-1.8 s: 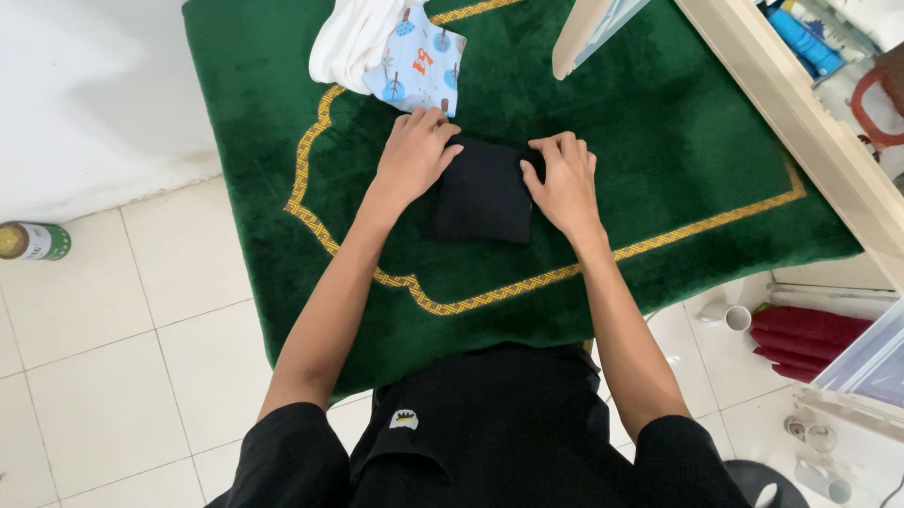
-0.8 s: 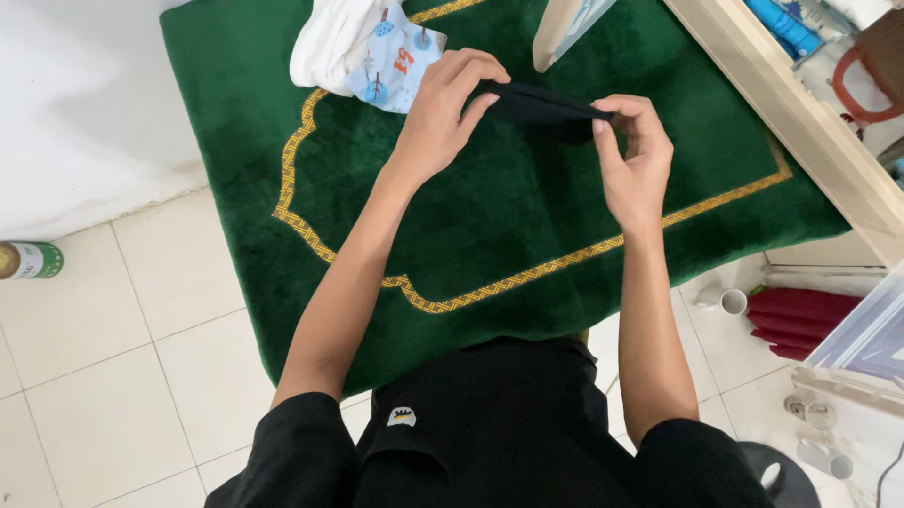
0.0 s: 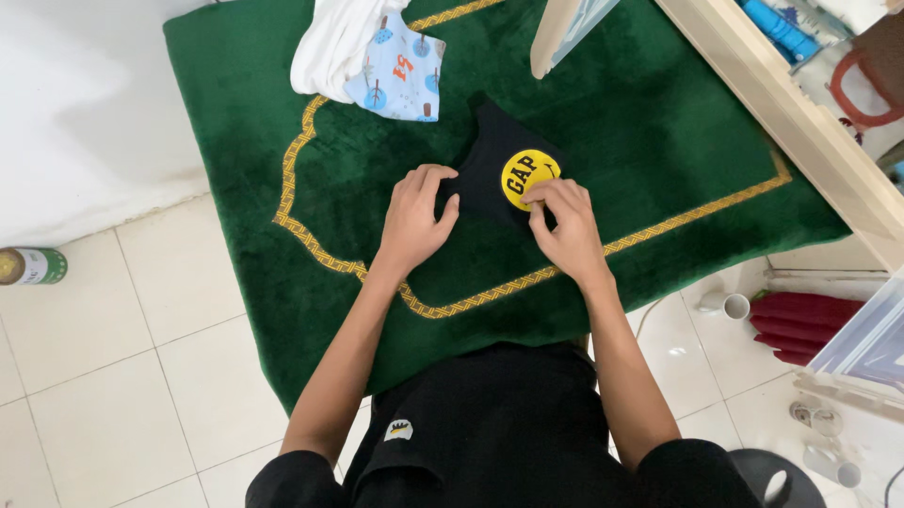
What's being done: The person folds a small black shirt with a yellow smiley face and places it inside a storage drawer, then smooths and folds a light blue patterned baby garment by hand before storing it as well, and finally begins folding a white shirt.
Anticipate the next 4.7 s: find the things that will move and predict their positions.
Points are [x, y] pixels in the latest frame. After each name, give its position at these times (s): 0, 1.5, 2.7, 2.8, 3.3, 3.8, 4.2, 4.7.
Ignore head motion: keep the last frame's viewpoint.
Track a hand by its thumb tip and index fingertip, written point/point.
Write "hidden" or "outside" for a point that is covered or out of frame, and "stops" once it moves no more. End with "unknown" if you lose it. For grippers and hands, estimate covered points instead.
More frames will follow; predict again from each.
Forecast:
black shirt with yellow smiley: [508, 167] [522, 172] [534, 159] [534, 159] [533, 160] [534, 157] [537, 166] [535, 168]
left hand: [455, 199]/[452, 176] [467, 165]/[461, 146] [493, 185]/[481, 184] [492, 186]/[481, 185] [514, 181]/[507, 149] [520, 185]/[521, 138] [501, 176]/[482, 134] [497, 166]/[489, 153]
right hand: [534, 207]/[529, 199] [561, 172]/[563, 140] [572, 152]/[588, 138] [576, 153]/[590, 137] [558, 169]/[577, 135] [535, 183]/[553, 142] [566, 184]/[600, 150] [562, 167]/[581, 156]

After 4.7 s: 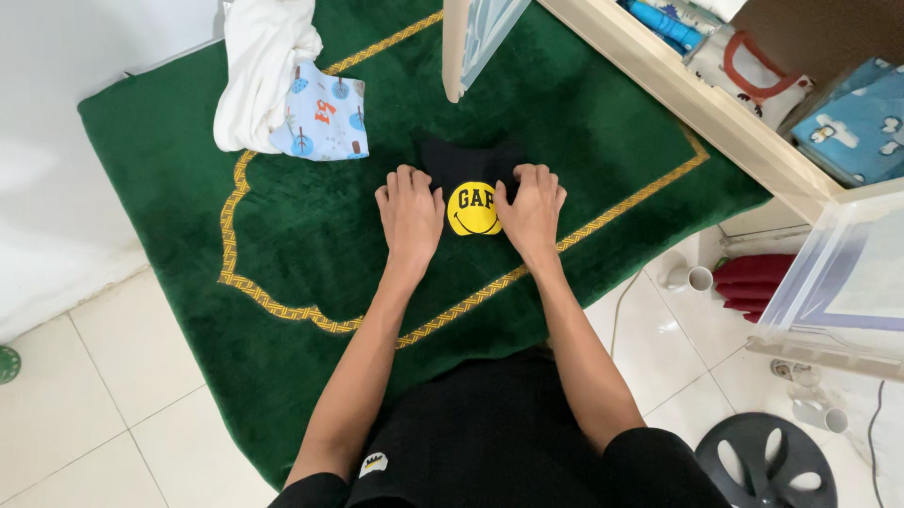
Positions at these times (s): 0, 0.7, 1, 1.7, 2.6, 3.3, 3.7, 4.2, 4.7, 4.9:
black shirt with yellow smiley: [475, 189] [548, 169] [630, 162] [829, 123] outside [886, 66] outside [891, 69] [754, 80] [754, 80]
left hand: [438, 192]/[428, 181] [506, 162]/[501, 144] [587, 156]/[589, 126] [752, 127]/[788, 92] [831, 76]/[877, 26] [834, 78]/[831, 46] [815, 115]/[837, 84] [800, 119]/[818, 88] [716, 141]/[741, 122] [617, 162]/[631, 152]
right hand: [500, 184]/[516, 171] [587, 180]/[594, 157] [670, 181]/[688, 159] [856, 165]/[866, 148] [897, 101]/outside [873, 99]/outside [854, 117]/[876, 96] [847, 120]/[856, 112] [747, 139]/[740, 135] [644, 159]/[637, 154]

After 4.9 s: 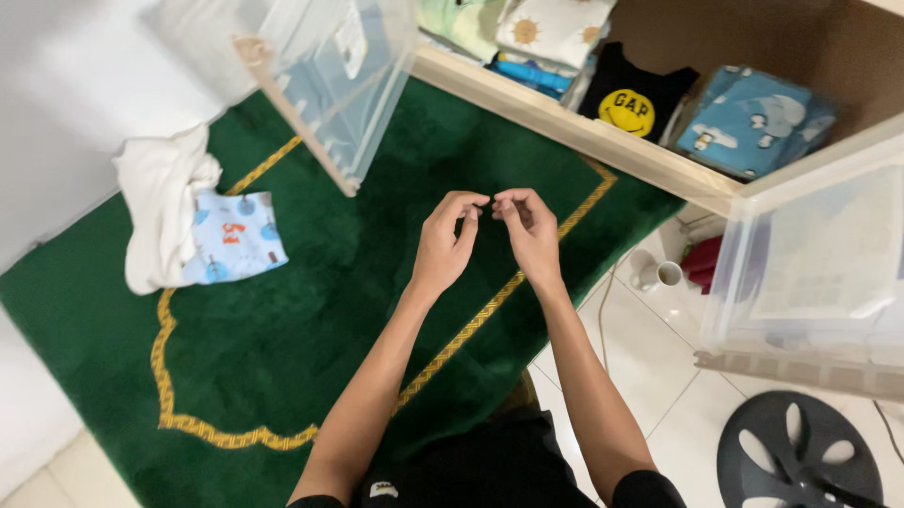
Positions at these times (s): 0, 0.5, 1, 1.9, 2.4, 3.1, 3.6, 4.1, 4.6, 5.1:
light blue patterned baby garment: [233, 237] [233, 237] [233, 237] [236, 232] [280, 244] [340, 259] [351, 260] [343, 270] [339, 286] [339, 285]
left hand: [475, 211]/[483, 200] [295, 300]/[298, 289] [182, 317]/[167, 299] [167, 321]/[130, 298] [227, 307]/[205, 280] [312, 309]/[284, 288] [317, 312]/[310, 290] [278, 315]/[271, 300] [306, 344]/[294, 336] [309, 349]/[291, 340]
right hand: [504, 200]/[498, 196] [326, 269]/[321, 265] [232, 299]/[223, 290] [187, 289]/[176, 272] [269, 271]/[252, 267] [334, 299]/[341, 291] [357, 267]/[360, 266] [320, 295]/[307, 284] [360, 296]/[326, 289] [349, 294]/[343, 286]

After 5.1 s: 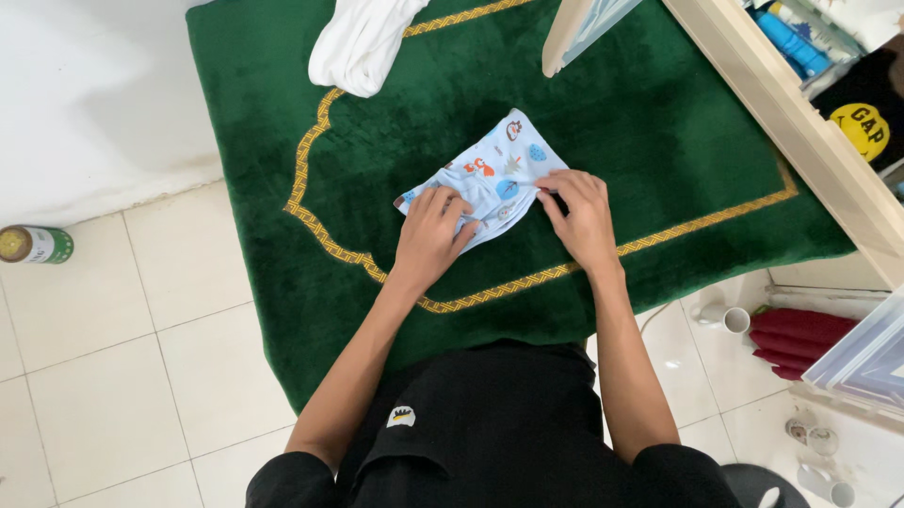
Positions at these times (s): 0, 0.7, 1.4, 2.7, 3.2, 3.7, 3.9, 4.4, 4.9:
light blue patterned baby garment: [487, 181] [529, 179] [539, 186] [540, 191] [547, 203] [536, 201] [536, 183] [566, 144] [540, 156]
left hand: [475, 228]/[467, 211] [421, 156]/[416, 147] [496, 198]/[515, 185] [492, 196]/[489, 191] [485, 180]/[485, 171] [470, 187]/[471, 173] [470, 140]/[468, 130] [484, 141]/[485, 129] [478, 209]/[480, 198]
right hand: [539, 195]/[540, 184] [625, 185]/[626, 179] [623, 195]/[618, 191] [618, 212]/[613, 191] [652, 185]/[656, 173] [628, 164]/[621, 158] [631, 127]/[624, 122] [661, 158]/[661, 154] [631, 214]/[635, 207]

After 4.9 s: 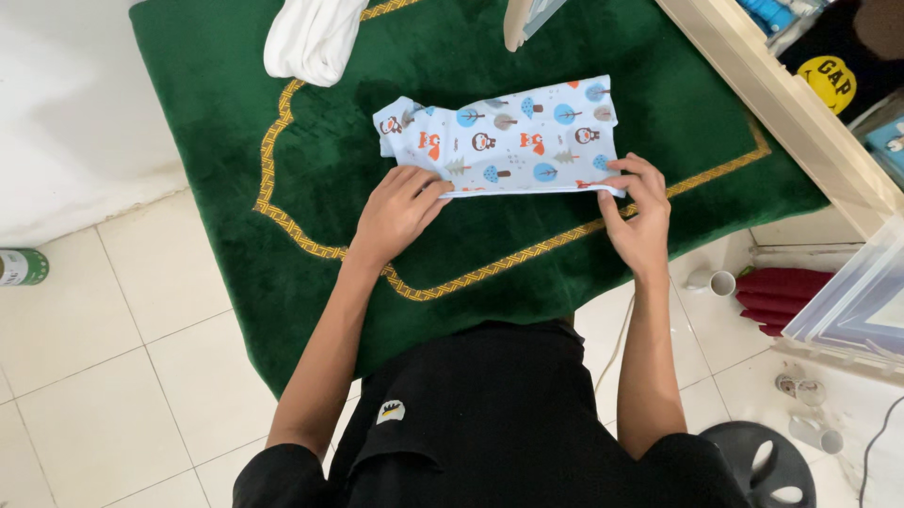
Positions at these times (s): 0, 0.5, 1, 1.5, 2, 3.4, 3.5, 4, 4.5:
light blue patterned baby garment: [506, 141] [506, 178] [504, 171] [496, 181] [484, 191] [472, 196] [472, 197] [472, 187] [482, 183]
left hand: [446, 200]/[446, 189] [468, 224]/[461, 213] [494, 198]/[502, 156] [438, 215]/[438, 172] [357, 185]/[351, 175] [349, 199]/[338, 180] [344, 203]/[334, 182] [460, 207]/[460, 174] [474, 201]/[471, 157]
right hand: [604, 194]/[607, 186] [591, 197]/[589, 200] [506, 183]/[513, 144] [548, 181]/[577, 143] [461, 199]/[462, 171] [387, 221]/[381, 206] [396, 220]/[388, 207] [483, 192]/[472, 169] [504, 187]/[517, 147]

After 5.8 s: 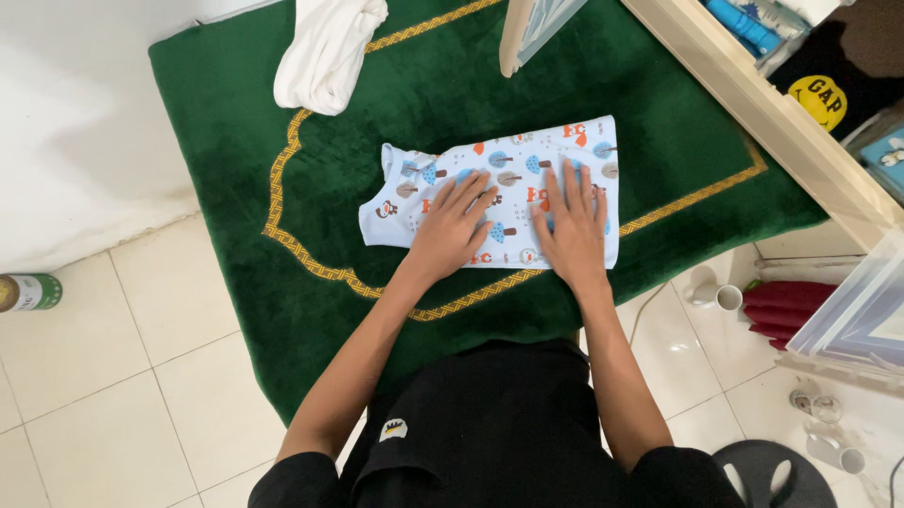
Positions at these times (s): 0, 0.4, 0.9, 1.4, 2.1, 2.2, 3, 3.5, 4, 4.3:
light blue patterned baby garment: [503, 198] [503, 197] [502, 204] [503, 210] [497, 220] [498, 219] [496, 203] [500, 201] [500, 190] [495, 179]
left hand: [488, 224]/[492, 189] [462, 157]/[465, 136] [473, 162]/[472, 155] [471, 208]/[472, 200] [477, 191]/[475, 186] [477, 191]/[474, 187] [460, 168]/[462, 138] [451, 129]/[446, 113] [461, 140]/[467, 114] [504, 196]/[507, 164]
right hand: [535, 210]/[552, 173] [570, 169]/[580, 132] [555, 156]/[549, 135] [557, 207]/[559, 190] [597, 186]/[600, 173] [599, 184]/[602, 169] [604, 151]/[592, 139] [579, 149]/[585, 126] [552, 155]/[567, 115] [515, 180]/[524, 144]

